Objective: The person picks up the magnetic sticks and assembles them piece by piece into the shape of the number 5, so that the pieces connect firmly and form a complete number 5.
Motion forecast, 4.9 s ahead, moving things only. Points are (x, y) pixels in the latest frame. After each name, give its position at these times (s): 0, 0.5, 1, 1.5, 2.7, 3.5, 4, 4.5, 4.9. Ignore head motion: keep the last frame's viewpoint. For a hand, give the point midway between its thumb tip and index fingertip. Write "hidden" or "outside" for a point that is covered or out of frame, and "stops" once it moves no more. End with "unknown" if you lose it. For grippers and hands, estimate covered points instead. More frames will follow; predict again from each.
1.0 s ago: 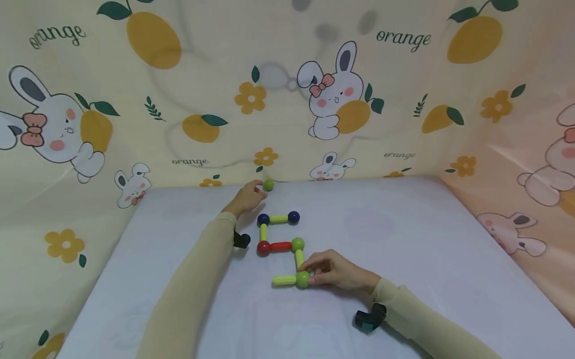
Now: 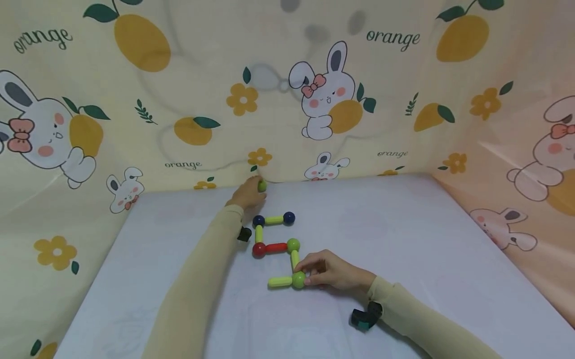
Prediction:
green magnetic ball: (262, 185) (269, 195) (260, 195) (255, 200) (241, 212) (238, 228) (239, 240) (246, 252) (252, 262)
left hand: (270, 187) (275, 196) (268, 195) (263, 200) (250, 212) (247, 228) (248, 240) (255, 252) (261, 262)

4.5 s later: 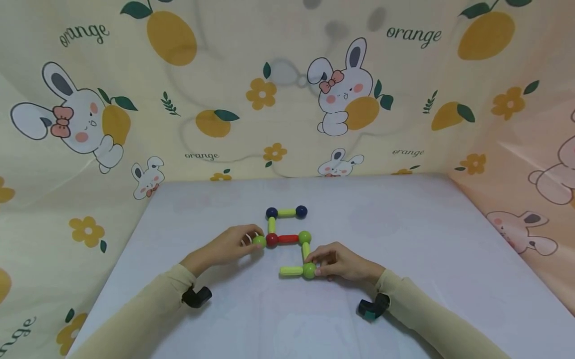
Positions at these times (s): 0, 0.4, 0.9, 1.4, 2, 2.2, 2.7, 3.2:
green magnetic ball: (260, 242) (265, 252) (269, 263) (273, 271) stops
left hand: (269, 243) (274, 252) (278, 264) (281, 272) stops

